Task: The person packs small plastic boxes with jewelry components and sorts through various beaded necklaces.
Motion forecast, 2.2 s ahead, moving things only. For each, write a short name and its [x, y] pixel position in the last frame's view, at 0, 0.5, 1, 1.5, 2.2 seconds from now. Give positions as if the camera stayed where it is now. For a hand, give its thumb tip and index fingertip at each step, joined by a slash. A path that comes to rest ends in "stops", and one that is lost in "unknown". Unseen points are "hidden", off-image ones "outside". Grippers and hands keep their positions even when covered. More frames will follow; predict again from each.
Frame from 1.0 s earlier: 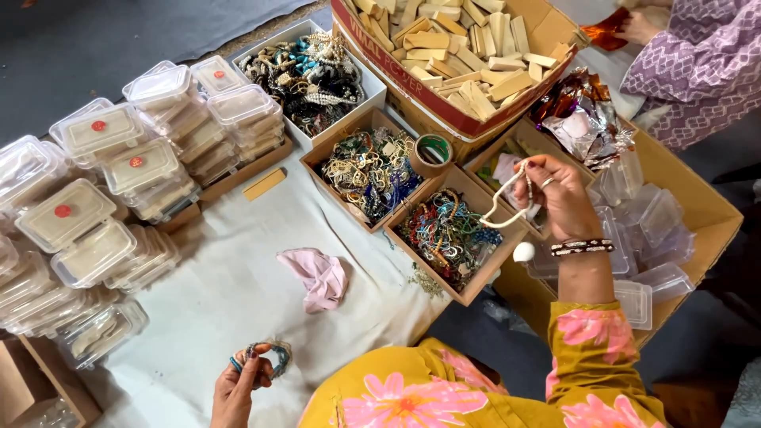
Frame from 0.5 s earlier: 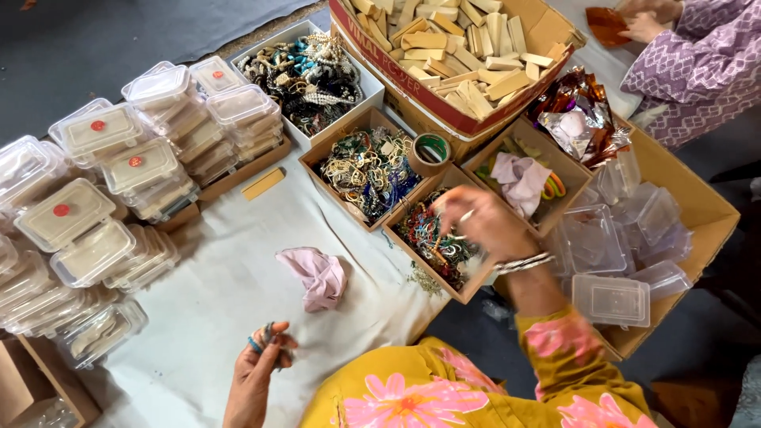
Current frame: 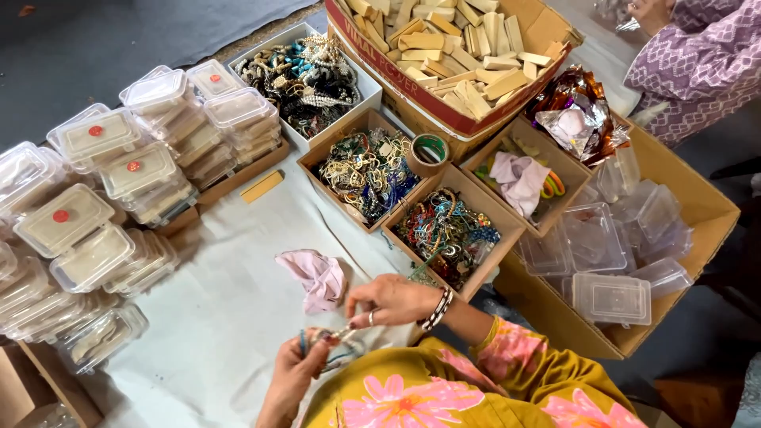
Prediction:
bunch of blue and dark beaded necklaces: [319, 348] [283, 337] [239, 346] [195, 389] [255, 348]
white beaded necklace: [342, 333] [353, 309] [294, 327] [211, 387] [253, 349]
thin teal beaded necklace: hidden hidden [370, 292] [460, 204] [429, 216]
left hand: [325, 342]/[334, 347] [290, 338]/[302, 342] [235, 348]/[246, 339] [160, 379]/[171, 371] [289, 357]/[296, 360]
right hand: [356, 328]/[355, 316] [403, 282]/[402, 273] [410, 273]/[409, 273] [487, 189]/[482, 190] [421, 222]/[419, 214]

